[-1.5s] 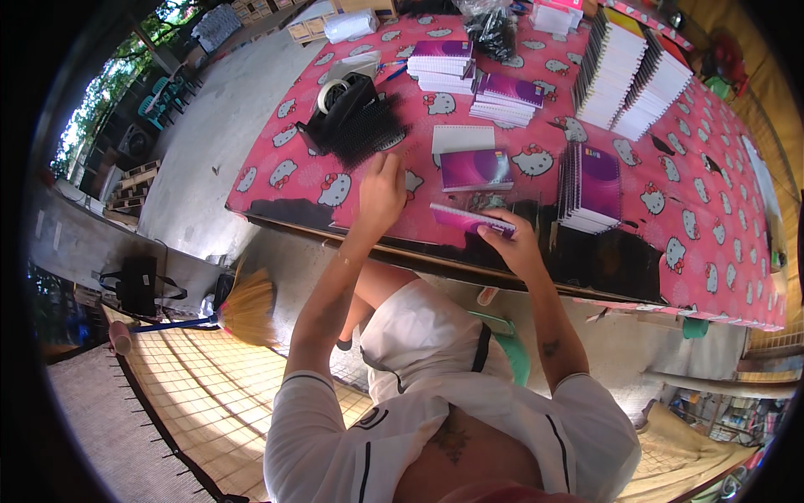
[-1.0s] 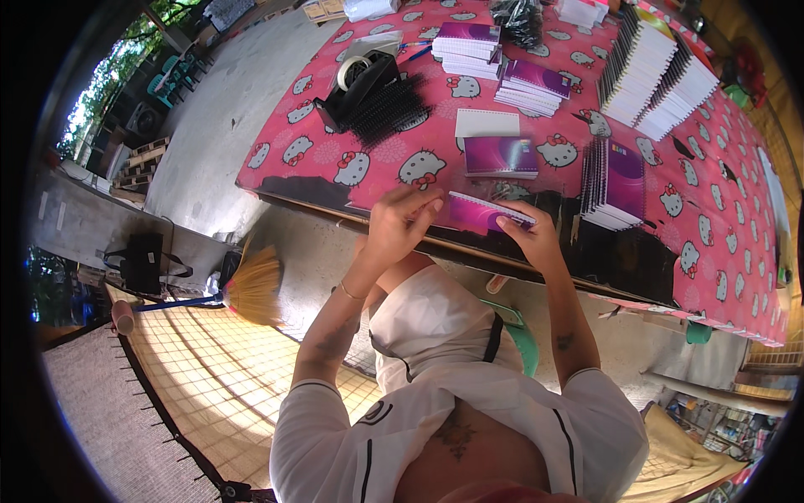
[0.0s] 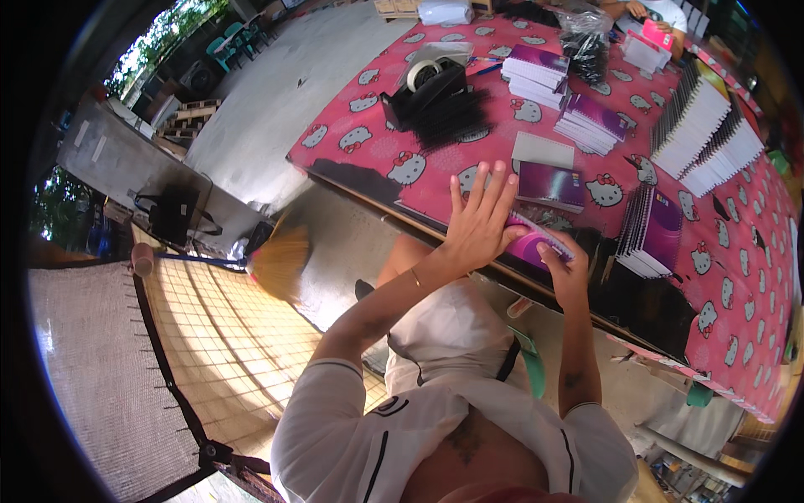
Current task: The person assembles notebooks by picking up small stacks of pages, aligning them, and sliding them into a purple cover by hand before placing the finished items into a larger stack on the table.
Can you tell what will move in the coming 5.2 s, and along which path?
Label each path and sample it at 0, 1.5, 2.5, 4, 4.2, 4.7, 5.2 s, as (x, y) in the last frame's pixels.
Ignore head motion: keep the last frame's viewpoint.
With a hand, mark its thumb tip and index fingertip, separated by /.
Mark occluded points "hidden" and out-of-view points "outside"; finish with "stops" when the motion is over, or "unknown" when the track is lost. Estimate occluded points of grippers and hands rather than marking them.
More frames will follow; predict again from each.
purple notebook: (533, 243) (513, 234) (545, 248) (660, 228) stops
purple notebook: (550, 186) (550, 186) (550, 186) (570, 242) (541, 233) (533, 235) (530, 236)
black spiral coil: (538, 230) (522, 228) hidden (646, 219) stops
left hand: (520, 251)/(509, 197) (531, 294)/(538, 243) (539, 250)/(547, 239) (553, 230)/(567, 215) (475, 140)/(475, 130) (491, 197)/(495, 185) (495, 211)/(496, 200)
right hand: (541, 246)/(541, 231) (530, 254)/(529, 229) (559, 253)/(567, 248) (562, 244)/(588, 218) (552, 242)/(572, 221) (543, 244)/(544, 228) (544, 246)/(543, 230)

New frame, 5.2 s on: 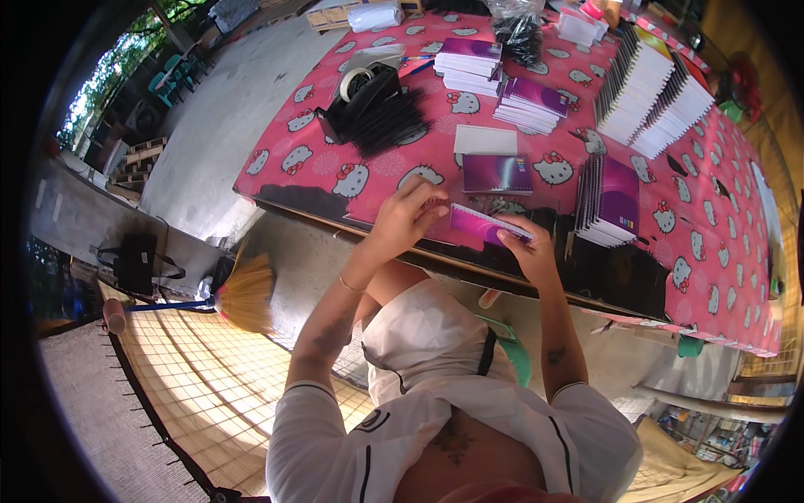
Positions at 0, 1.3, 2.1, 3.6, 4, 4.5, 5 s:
purple notebook: (485, 226) (488, 234) (452, 227) (596, 199) (618, 193) stops
purple notebook: (496, 174) (496, 174) (496, 174) (496, 174) (496, 174) (520, 176) (514, 225)
black spiral coil: hidden (379, 223) (461, 219) (624, 202) (639, 195) (606, 188) (606, 188)
left hand: (444, 208)/(443, 197) (480, 265)/(472, 209) (483, 288)/(482, 240) (589, 202)/(601, 164) (617, 179)/(625, 167) (505, 198)/(503, 170) (486, 171)/(480, 165)
right hand: (500, 233)/(497, 219) (488, 234)/(484, 217) (476, 240)/(470, 218) (584, 230)/(602, 192) (627, 205)/(641, 190) (544, 230)/(548, 206) (524, 238)/(533, 216)

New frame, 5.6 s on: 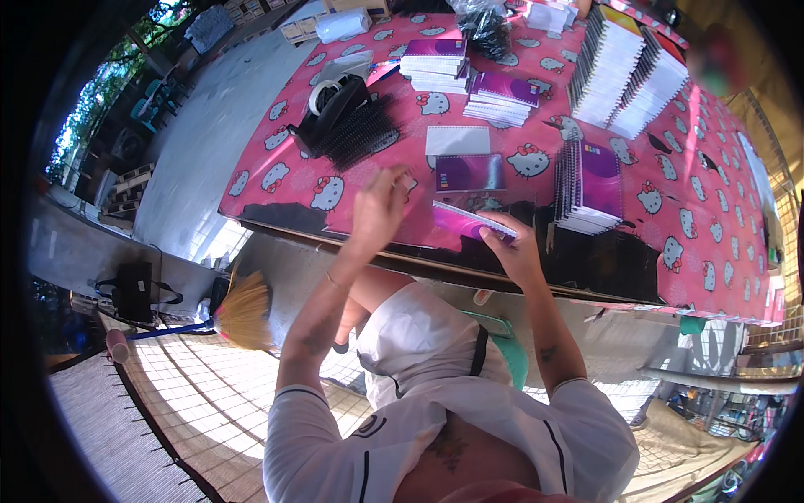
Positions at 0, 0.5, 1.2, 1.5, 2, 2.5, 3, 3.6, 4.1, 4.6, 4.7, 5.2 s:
purple notebook: (471, 223) (462, 226) (464, 229) (466, 232) (456, 238) (457, 238) (462, 239) (451, 233) (445, 232) (471, 237) (444, 235) (443, 230)
black spiral coil: hidden hidden hidden hidden hidden hidden (353, 231) (418, 213) (437, 219) (442, 220) stops
left hand: (405, 180)/(406, 168) (423, 214)/(424, 203) (436, 213)/(437, 200) (421, 200)/(421, 206) (420, 227)/(417, 212) (434, 221)/(430, 186) (458, 246)/(429, 190) (461, 274)/(439, 223) (461, 282)/(442, 233) (478, 261)/(454, 203) (475, 284)/(459, 230) (479, 287)/(464, 234)
right hand: (482, 231)/(480, 213) (483, 230)/(481, 214) (483, 232)/(480, 218) (475, 237)/(471, 221) (469, 240)/(464, 225) (474, 240)/(471, 225) (470, 235)/(467, 218) (457, 233)/(455, 216) (456, 239)/(451, 220) (463, 242)/(455, 218) stops

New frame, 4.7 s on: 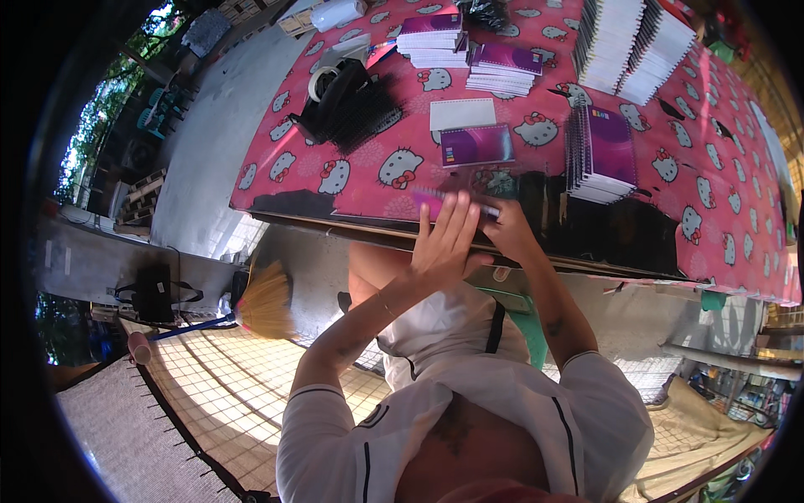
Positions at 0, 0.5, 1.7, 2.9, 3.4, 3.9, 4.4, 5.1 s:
purple notebook: (452, 209) (452, 203) (477, 209) (467, 213) (458, 217) (471, 216) (470, 217) (594, 149)
black spiral coil: (455, 195) (457, 190) (488, 202) hidden (479, 196) (487, 199) (492, 194) (571, 162)
left hand: (489, 259)/(470, 204) (494, 262)/(476, 207) (481, 209)/(481, 192) (485, 203)/(489, 174) (484, 256)/(464, 205) (479, 237)/(455, 187) (395, 193)/(364, 169) (572, 168)/(566, 110)
right hand: (474, 217)/(465, 194) (478, 216)/(467, 189) (472, 216)/(473, 207) (499, 190)/(485, 170) (491, 214)/(487, 193) (490, 220)/(487, 197) (504, 220)/(499, 194) (579, 207)/(583, 174)

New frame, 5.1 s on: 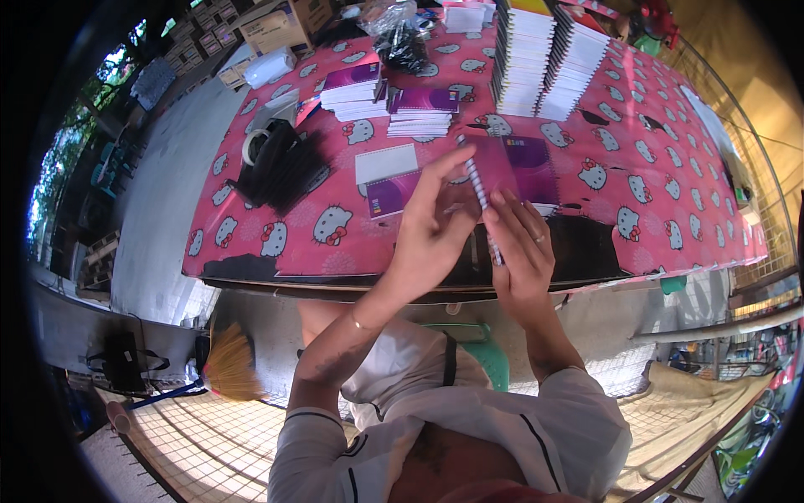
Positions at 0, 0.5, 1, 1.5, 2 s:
purple notebook: (492, 186) (529, 164) stops
black spiral coil: (481, 199) (491, 182) (500, 168) stops
left hand: (479, 206)/(466, 152) (514, 156)/(514, 135) (400, 162)/(395, 148) (413, 205)/(402, 162) (408, 199)/(394, 162)
right hand: (494, 240)/(490, 210) (544, 191)/(557, 166) (530, 243)/(541, 209) (418, 259)/(415, 235) (417, 257)/(413, 235)

